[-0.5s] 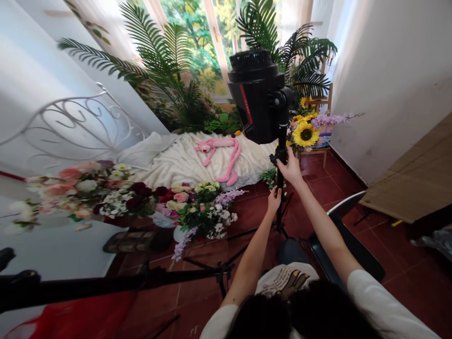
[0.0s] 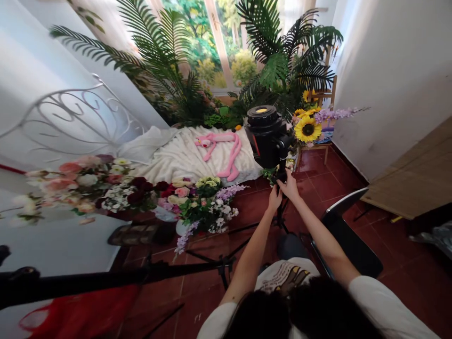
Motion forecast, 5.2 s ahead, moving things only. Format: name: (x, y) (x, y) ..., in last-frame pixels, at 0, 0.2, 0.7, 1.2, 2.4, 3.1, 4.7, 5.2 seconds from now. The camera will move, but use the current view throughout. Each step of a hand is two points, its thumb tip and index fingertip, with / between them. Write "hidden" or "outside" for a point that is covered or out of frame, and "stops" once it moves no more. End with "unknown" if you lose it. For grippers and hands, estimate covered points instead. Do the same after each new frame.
left hand: (282, 190)/(281, 185) (282, 188)/(282, 186) (282, 187)/(283, 189) (275, 194)/(274, 189) (140, 275)/(139, 267) (140, 277)/(139, 268) unknown
right hand: (278, 181)/(281, 170) (284, 187)/(286, 181) (286, 195)/(287, 195) (280, 204)/(278, 199) unknown

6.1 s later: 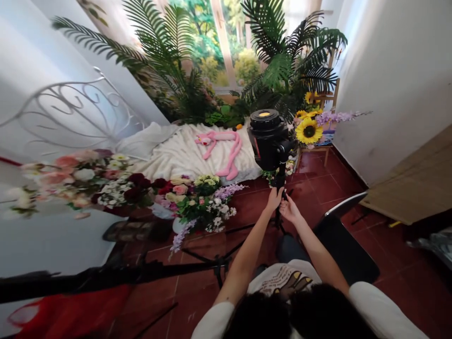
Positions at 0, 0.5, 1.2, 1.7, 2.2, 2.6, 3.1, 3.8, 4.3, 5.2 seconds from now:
black red-striped studio light on stand: (270, 140) (269, 141) (267, 96) (267, 91) (266, 89) (267, 89) (266, 88) (281, 84) (281, 84) hidden
left hand: (282, 187)/(282, 189) (282, 188)/(282, 189) (281, 189)/(281, 184) (281, 189)/(282, 184) (281, 189)/(282, 185) (282, 189)/(282, 185) (282, 189)/(282, 185) (164, 272)/(171, 272) (133, 279)/(134, 267) (135, 275)/(133, 267)
right hand: (286, 194)/(283, 199) (284, 196)/(287, 194) (277, 167)/(278, 162) (289, 185)/(289, 184) (285, 198)/(286, 197) (285, 198)/(286, 203) (286, 195)/(283, 202) (232, 222)/(230, 225) (127, 259)/(133, 258) (146, 252)/(149, 245)

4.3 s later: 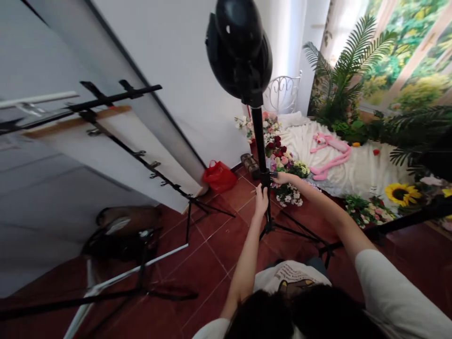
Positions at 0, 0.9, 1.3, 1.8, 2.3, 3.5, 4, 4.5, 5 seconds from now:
rounded black studio light on stand: (240, 49) (243, 49) (242, 49) (242, 49) (246, 39) (259, 41) (258, 40) (256, 24) (226, 44)
right hand: (269, 176)/(270, 178) (271, 180)/(274, 178) (276, 185)/(275, 188) (271, 180)/(270, 179) (261, 180)/(262, 180) (267, 179)/(270, 174) (269, 176)/(271, 178) unknown

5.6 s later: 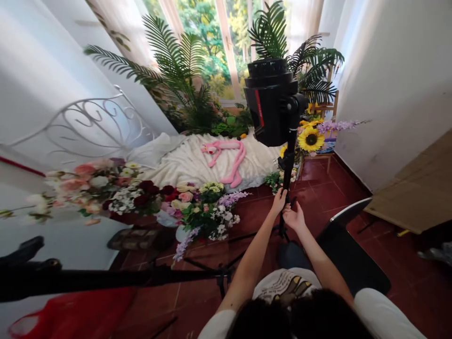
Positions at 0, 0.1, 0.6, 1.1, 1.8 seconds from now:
black red-striped studio light on stand: (273, 104) (272, 103) (271, 104) (271, 108) (274, 149)
right hand: (293, 203)/(290, 204) (291, 203)/(291, 203) (286, 202)/(291, 202) (283, 164)/(289, 149) (284, 190)/(288, 179)

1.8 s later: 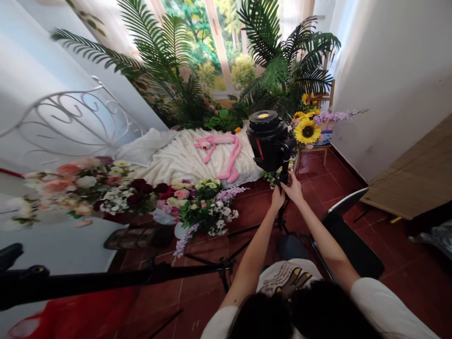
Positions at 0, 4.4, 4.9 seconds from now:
black red-striped studio light on stand: (270, 141) (263, 153) (263, 153)
left hand: (285, 188)/(284, 183) (145, 279)/(136, 274) unknown
right hand: (282, 184)/(285, 172) (106, 297)/(105, 284) (147, 256)/(148, 254)

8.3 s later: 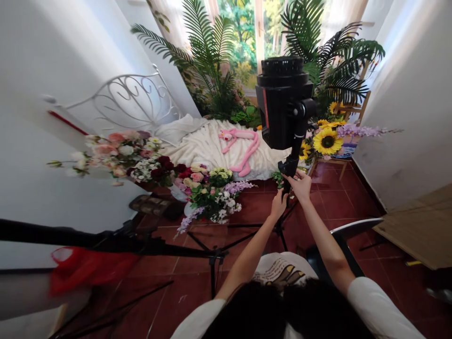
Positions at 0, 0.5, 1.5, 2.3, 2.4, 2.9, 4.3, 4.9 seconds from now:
black red-striped studio light on stand: (284, 104) (283, 107) (285, 106) (275, 130) (275, 130) hidden hidden hidden
left hand: (286, 194)/(286, 189) (286, 194)/(286, 190) (285, 195)/(286, 191) (138, 249)/(130, 245) (137, 246)/(132, 241) (137, 247)/(132, 243) stops
right hand: (284, 174)/(287, 170) (289, 211)/(289, 202) (290, 204)/(295, 204) (167, 224)/(161, 223) (151, 225)/(147, 225) (137, 219)/(139, 223) (109, 235)/(102, 233) (139, 233)/(140, 230)

